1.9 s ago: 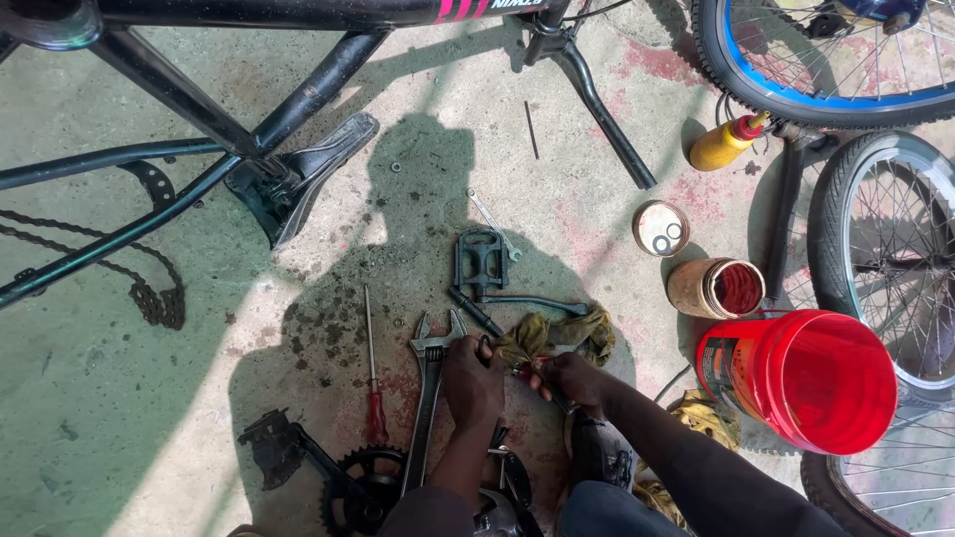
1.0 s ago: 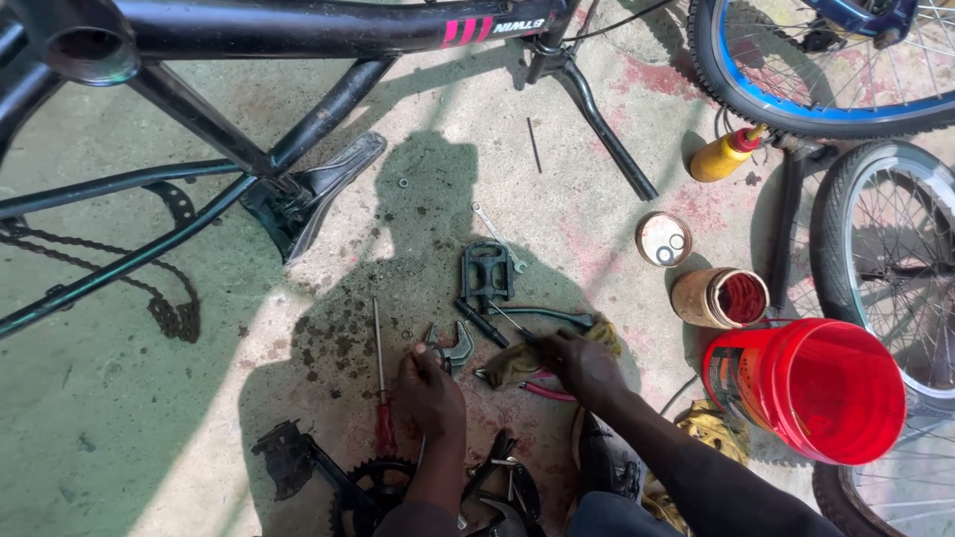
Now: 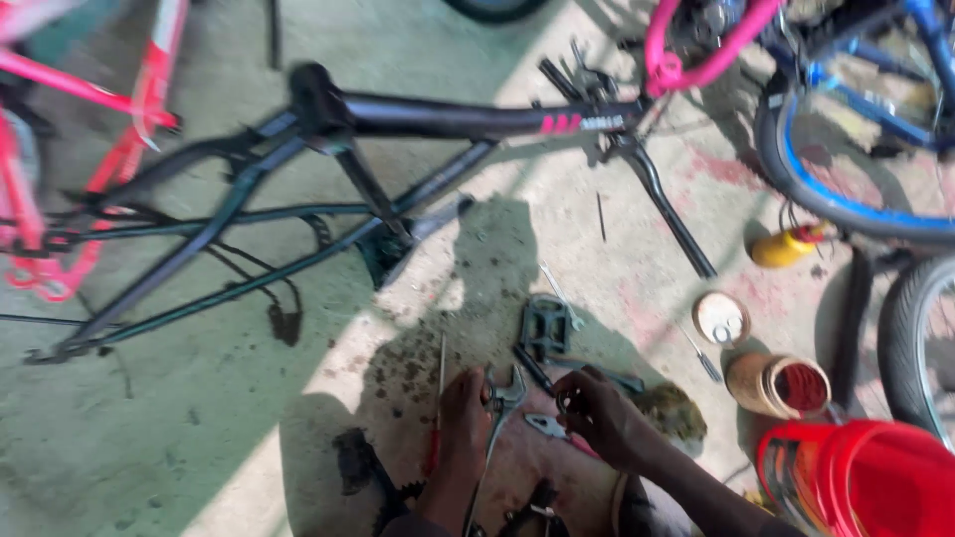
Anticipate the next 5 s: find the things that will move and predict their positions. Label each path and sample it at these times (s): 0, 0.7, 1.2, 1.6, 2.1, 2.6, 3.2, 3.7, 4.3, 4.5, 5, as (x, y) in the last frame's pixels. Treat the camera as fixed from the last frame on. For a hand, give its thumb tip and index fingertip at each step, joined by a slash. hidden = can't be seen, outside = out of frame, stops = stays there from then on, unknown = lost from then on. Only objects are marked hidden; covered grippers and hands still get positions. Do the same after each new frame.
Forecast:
greased bearing cup: hidden (596, 344) (605, 335) (565, 322) (593, 375) (590, 393) (582, 390) (582, 392) (583, 396) (575, 393) (563, 349)
ball bearing cage ring: hidden (556, 373) (587, 375) (562, 354) (581, 403) (577, 420) (570, 417) (570, 420) (570, 423) (563, 421) (554, 393)
left hand: (474, 371)/(478, 402) (545, 321)/(579, 359) (580, 320)/(615, 333) (544, 317)/(563, 323) (574, 373)/(598, 381) (575, 389)/(591, 394) (568, 385)/(584, 390) (567, 389)/(582, 395) (564, 394)/(584, 398) (556, 390)/(577, 395) (529, 350)/(574, 339)
right hand: (562, 417)/(558, 403) (585, 371)/(592, 296) (614, 361)/(618, 274) (611, 351)/(614, 329) (723, 373)/(738, 342) (756, 345)/(741, 320) (745, 341)/(746, 335) (734, 337)/(762, 316) (729, 357)/(764, 346) (744, 351)/(778, 340) (728, 456)/(730, 355)

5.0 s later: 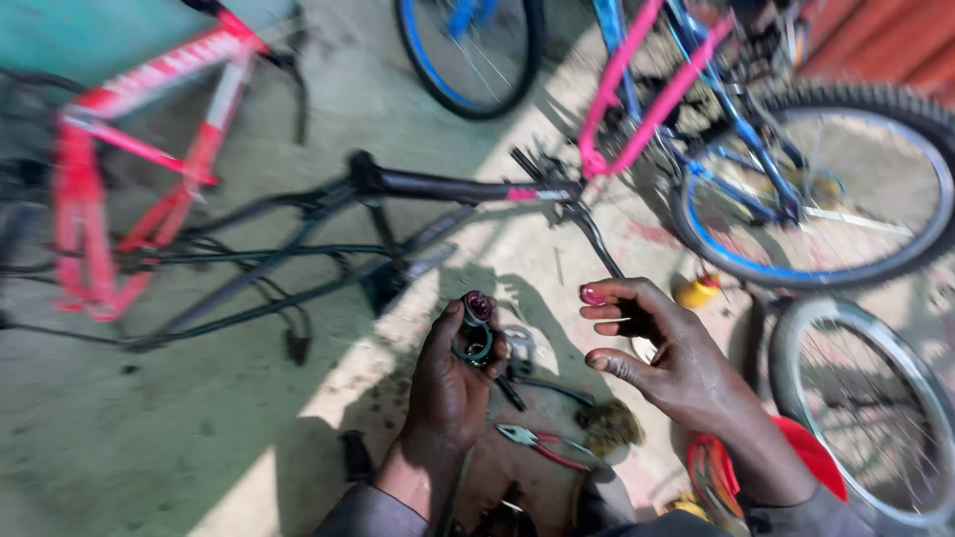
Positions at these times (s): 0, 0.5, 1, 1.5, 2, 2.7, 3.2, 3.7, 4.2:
greased bearing cup: (477, 307) (371, 383) (283, 381) (224, 347) (263, 364) (300, 372) (340, 375) (326, 363) (327, 384)
ball bearing cage ring: (473, 342) (389, 428) (305, 432) (373, 349) (376, 373) hidden hidden hidden hidden
left hand: (452, 308)/(487, 301) (341, 386)/(380, 369) (242, 383)/(307, 365) (183, 373)/(233, 329) (256, 387)/(252, 338) (263, 364)/(288, 340) (314, 349)/(340, 352) (303, 358)/(316, 339) (301, 342)/(322, 332)
right hand: (589, 365)/(589, 298) (450, 420)/(457, 349) (362, 431)/(357, 328) (374, 321)/(359, 241) (361, 328)/(334, 280) (500, 191)/(485, 186) (421, 274)/(419, 269) (398, 261)/(390, 247) (435, 243)/(432, 217)

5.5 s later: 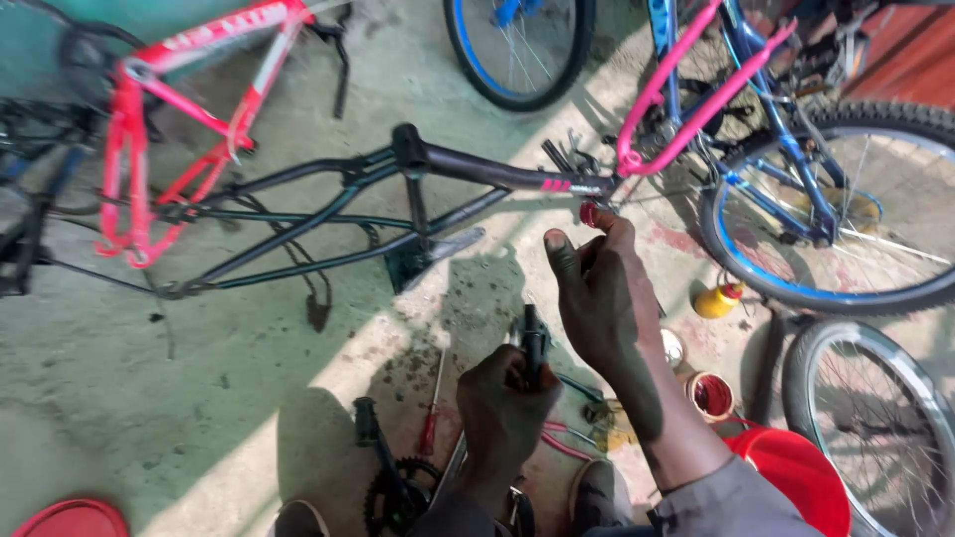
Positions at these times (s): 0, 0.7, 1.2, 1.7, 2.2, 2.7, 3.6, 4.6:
black bottom bracket spindle: (531, 346) (453, 366) (418, 336) (424, 346) (411, 345) (444, 356) (451, 365) (442, 360)
left hand: (549, 376)/(532, 382) (449, 406)/(476, 408) (433, 365)/(436, 316) (432, 366)/(445, 313) (379, 339)/(433, 310) (433, 368)/(456, 337) (443, 364)/(460, 357) (368, 315)/(413, 351)
right hand: (553, 237)/(593, 221) (543, 273)/(538, 216) (511, 329)/(499, 287) (490, 334)/(493, 280) (480, 344)/(471, 315) (493, 349)/(451, 322) (511, 327)/(502, 246) (512, 351)/(498, 269)

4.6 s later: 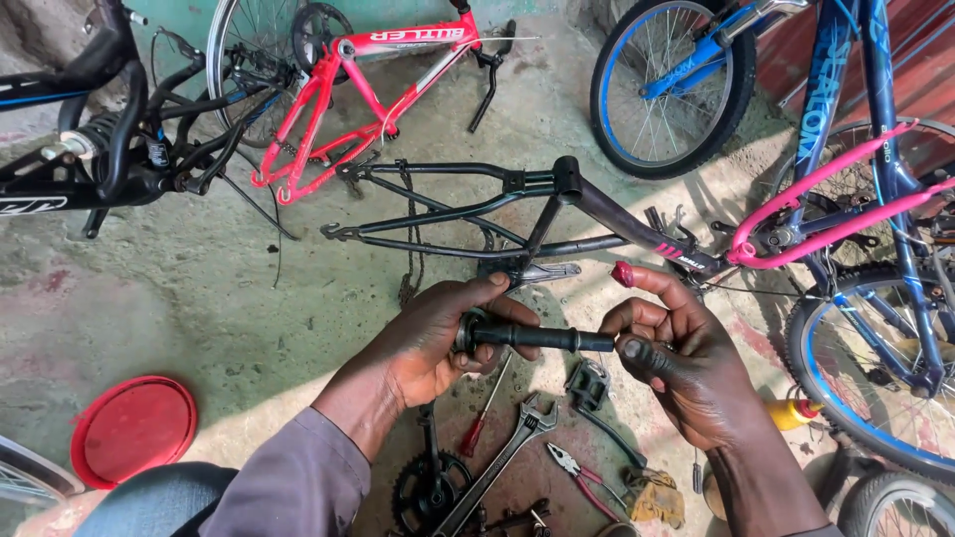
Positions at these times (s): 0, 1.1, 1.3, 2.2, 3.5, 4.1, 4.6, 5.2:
black bottom bracket spindle: (543, 339) (566, 347) (567, 351) (554, 340) (556, 343) (549, 347) (562, 348) (552, 340)
left hand: (498, 279)/(526, 321) (569, 369)/(564, 341) (570, 373)/(567, 342) (549, 337)/(564, 329) (560, 356)/(563, 342) (538, 347)/(570, 340) (559, 358)/(577, 347) (558, 347)/(563, 340)
right hand: (621, 343)/(620, 271) (631, 341)/(609, 320) (623, 342)/(605, 322) (628, 333)/(608, 311) (614, 350)/(590, 331) (608, 332)/(585, 307) (598, 331)/(573, 315) (619, 334)/(595, 315)

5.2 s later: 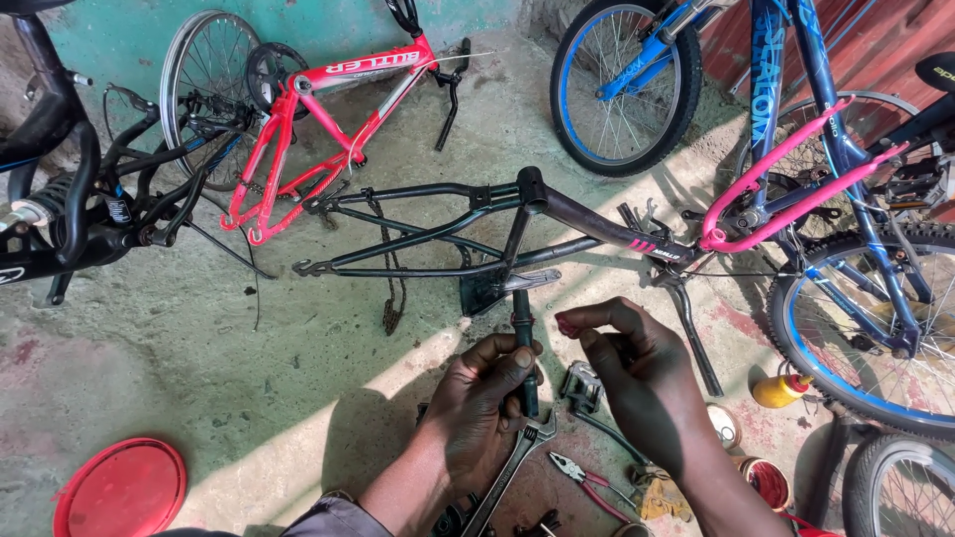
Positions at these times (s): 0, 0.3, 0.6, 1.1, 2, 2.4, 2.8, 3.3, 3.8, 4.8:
left hand: (531, 360)/(536, 352) (517, 347)/(544, 356) (516, 353)/(544, 345) (533, 363)/(546, 359) (535, 365)/(538, 360) (537, 371)/(529, 363) (537, 372)/(533, 367) (540, 378)/(528, 369) (535, 365)/(542, 379) (542, 369)/(550, 371)
right hand: (588, 339)/(563, 323) (590, 331)/(567, 311) (584, 347)/(555, 309) (567, 343)/(536, 317) (576, 353)/(548, 322) (566, 369)/(538, 335) (568, 361)/(542, 322) (562, 365)/(534, 328) (569, 354)/(550, 322) (567, 361)/(542, 321)

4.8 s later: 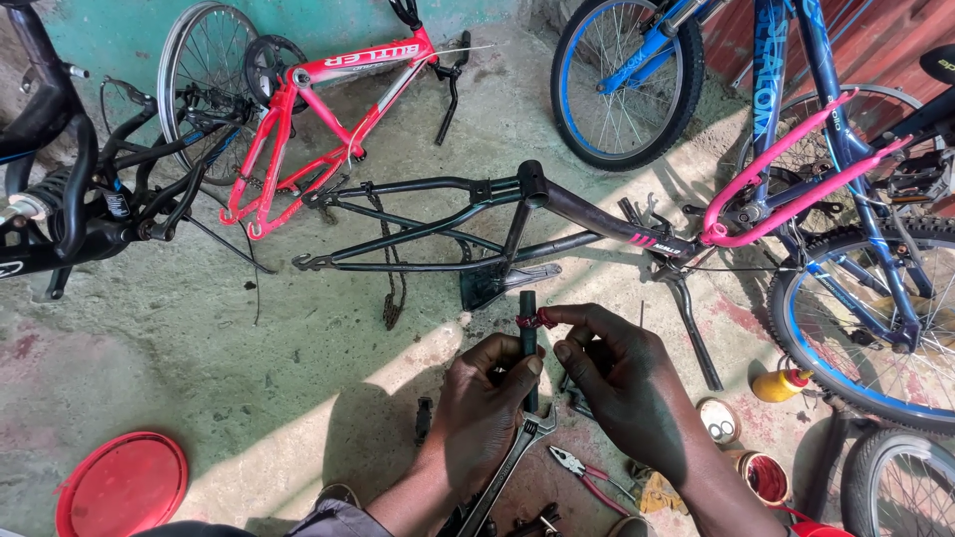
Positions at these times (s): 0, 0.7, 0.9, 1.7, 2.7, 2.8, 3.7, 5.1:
black bottom bracket spindle: (528, 351) (501, 333) (483, 317) (472, 307) (545, 353) (551, 358) (554, 374) (540, 356)
greased bearing cup: hidden (496, 376) (491, 366) (493, 354) hidden hidden hidden hidden
ball bearing cage ring: hidden hidden hidden hidden (588, 313) (587, 311) (577, 342) hidden
left hand: (541, 365)/(549, 367) (492, 328)/(513, 324) (475, 319)/(497, 310) (464, 310)/(485, 296) (546, 367)/(564, 359) (552, 374)/(569, 366) (554, 391)/(566, 378) (541, 373)/(550, 376)
right hand: (566, 357)/(541, 317) (564, 348)/(561, 295) (545, 369)/(561, 295) (577, 349)/(604, 272) (615, 304)/(592, 289) (612, 303)/(587, 281) (589, 343)/(569, 279) (600, 358)/(553, 341)

